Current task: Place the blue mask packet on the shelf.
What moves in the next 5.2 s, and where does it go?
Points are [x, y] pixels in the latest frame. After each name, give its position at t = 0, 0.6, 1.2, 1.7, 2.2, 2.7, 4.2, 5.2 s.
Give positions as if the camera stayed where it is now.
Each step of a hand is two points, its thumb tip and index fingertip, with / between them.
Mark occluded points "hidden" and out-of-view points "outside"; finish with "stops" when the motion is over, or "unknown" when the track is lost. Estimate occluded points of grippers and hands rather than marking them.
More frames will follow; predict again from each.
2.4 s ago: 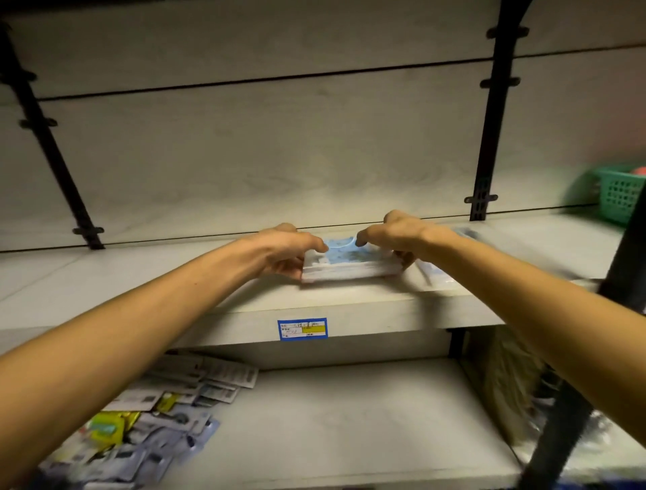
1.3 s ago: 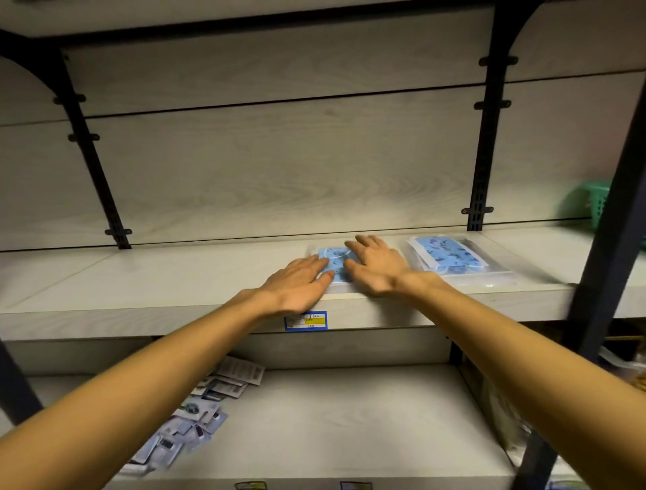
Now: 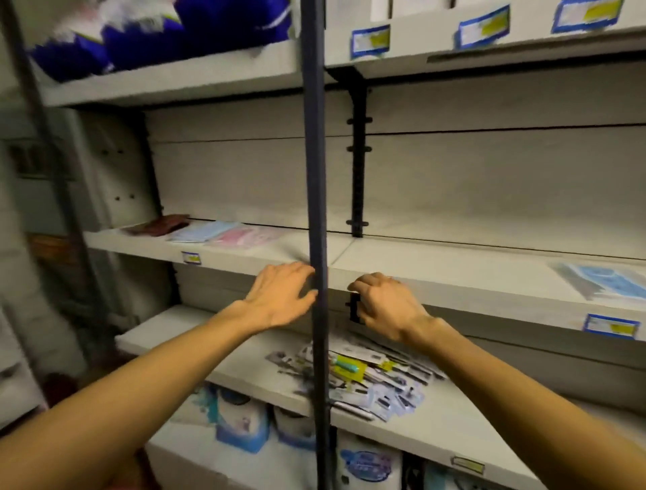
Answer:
pink patterned mask packet stack: [245, 236] [245, 236] [241, 232] [241, 235] [266, 230] [266, 235] [277, 226] [274, 223]
left hand: [318, 292]/[314, 271] [213, 258]/[212, 242] [229, 235]/[234, 236] [232, 234]/[237, 235] [251, 216]/[254, 213] [251, 223]/[259, 223] [264, 217]/[273, 219] [263, 215]/[270, 219]
right hand: [357, 307]/[351, 290] [253, 247]/[267, 241] [254, 227]/[262, 233] [250, 232]/[257, 234] [283, 224]/[283, 231] [283, 231]/[278, 233] [297, 217]/[290, 222] [285, 222]/[283, 229]

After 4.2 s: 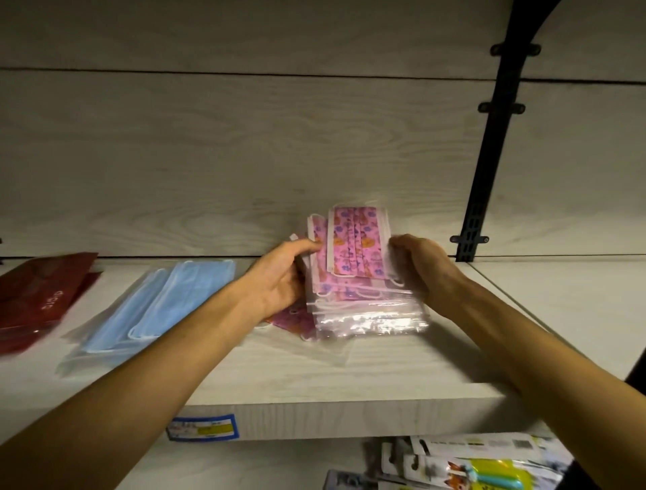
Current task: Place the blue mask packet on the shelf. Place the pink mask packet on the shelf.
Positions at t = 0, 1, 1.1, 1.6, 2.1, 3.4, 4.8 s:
pink patterned mask packet stack: [356, 268] [350, 264] [353, 261] [351, 264] [347, 272] [283, 248] [325, 272]
left hand: [323, 251]/[332, 251] [318, 247]/[327, 252] [311, 245]/[325, 249] [327, 249]/[324, 255] [328, 256]/[321, 257] [273, 242]/[277, 241] [334, 250]/[324, 249]
right hand: [392, 244]/[398, 259] [380, 260]/[384, 276] [388, 258]/[383, 264] [383, 256]/[382, 271] [377, 268]/[370, 273] [357, 299]/[387, 264] [386, 257]/[389, 253]

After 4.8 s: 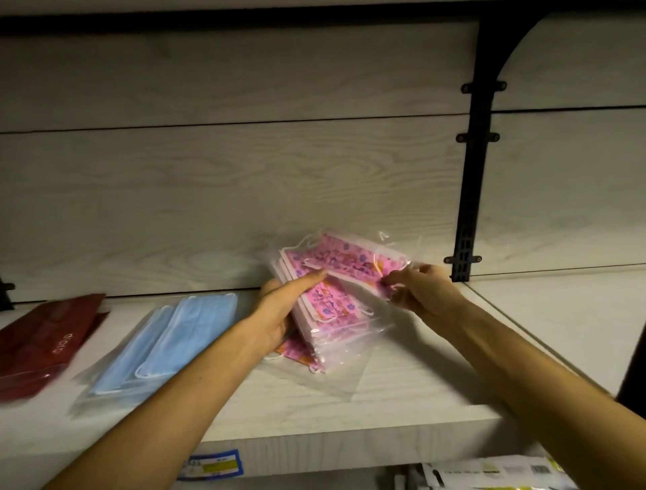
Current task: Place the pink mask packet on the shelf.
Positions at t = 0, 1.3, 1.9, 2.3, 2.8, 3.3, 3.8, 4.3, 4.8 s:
pink patterned mask packet stack: [323, 301] [290, 286] [312, 301] [313, 301] [339, 308] [379, 268] outside outside outside
left hand: [330, 279]/[321, 279] [267, 269]/[278, 275] [297, 275]/[309, 287] [295, 274]/[307, 284] [332, 292]/[329, 288] [377, 249]/[365, 241] outside outside outside
right hand: [381, 283]/[383, 279] [441, 257]/[433, 254] [447, 260]/[454, 256] [428, 261]/[413, 258] [369, 267]/[391, 237] [419, 291]/[418, 256] outside outside outside

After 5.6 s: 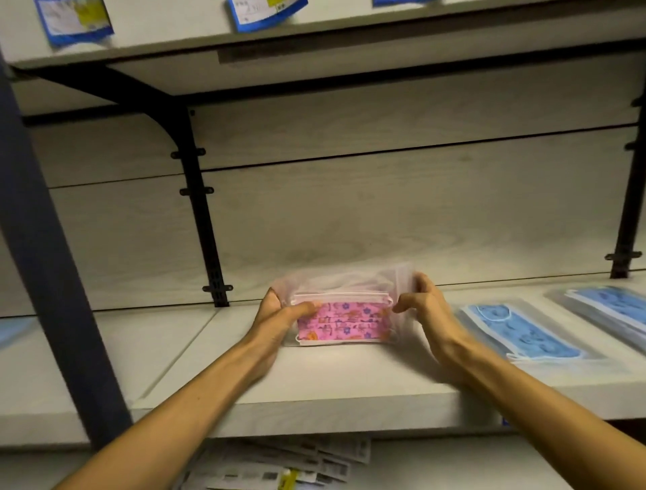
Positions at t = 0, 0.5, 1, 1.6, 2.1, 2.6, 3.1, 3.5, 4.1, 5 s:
pink patterned mask packet stack: [344, 311] [351, 310] [349, 303] [347, 278] [357, 263] [358, 282] [360, 329] [355, 331] [363, 331] [361, 336]
left hand: [324, 310]/[300, 288] [315, 300]/[305, 295] [313, 301]/[306, 284] [343, 260]/[305, 197] [339, 271]/[335, 269] [339, 297]/[333, 279] [345, 314]/[339, 320] [347, 378]/[341, 337] [353, 303]/[345, 283] [341, 320]/[314, 311]
right hand: [394, 308]/[393, 283] [393, 291]/[395, 292] [395, 293]/[393, 280] [374, 292]/[370, 293] [377, 293]/[379, 272] [379, 299]/[391, 278] [379, 310]/[395, 311] [376, 372]/[400, 341] [370, 307]/[378, 291] [392, 316]/[411, 330]

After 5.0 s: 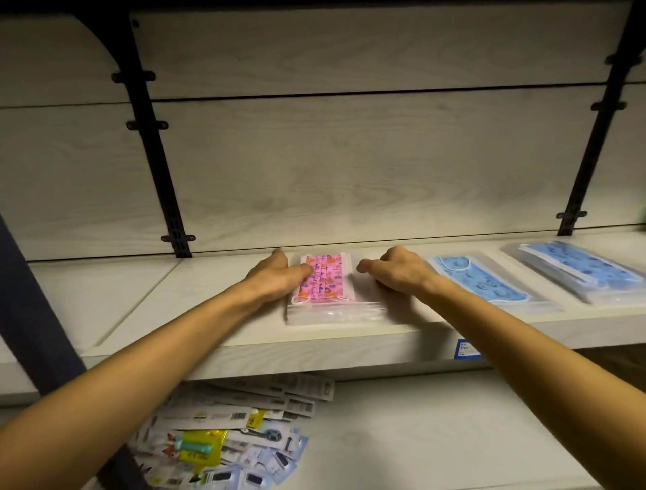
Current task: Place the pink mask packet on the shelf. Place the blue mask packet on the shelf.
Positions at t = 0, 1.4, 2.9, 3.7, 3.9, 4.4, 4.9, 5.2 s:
left hand: [310, 269]/[282, 262] [312, 263]/[302, 247] outside outside outside outside outside outside
right hand: [360, 265]/[378, 279] [340, 257]/[335, 244] outside outside outside outside outside outside

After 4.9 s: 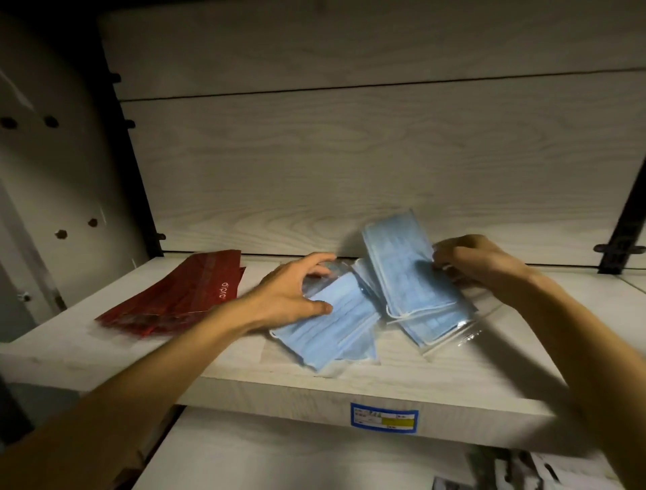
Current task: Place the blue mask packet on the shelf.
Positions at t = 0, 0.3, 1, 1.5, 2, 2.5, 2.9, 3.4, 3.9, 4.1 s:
plain light blue mask packet stack: [404, 283] [385, 291] [378, 309] [430, 297] [456, 278] [381, 295] [413, 300] [405, 299] [370, 299] [370, 294]
left hand: [329, 310]/[335, 257] [342, 301]/[343, 230] [318, 319]/[330, 271] [326, 316]/[310, 288] [333, 310]/[326, 279] [322, 293]/[303, 271] [323, 304]/[311, 277] [337, 312]/[327, 278] [326, 309]/[322, 272] [325, 309]/[305, 282]
right hand: [435, 257]/[428, 261] [412, 279]/[412, 279] [406, 295]/[399, 291] [454, 288]/[446, 281] [484, 261]/[481, 269] [403, 287]/[400, 283] [434, 295]/[454, 292] [429, 298]/[449, 298] [387, 288]/[407, 300] [378, 287]/[393, 290]

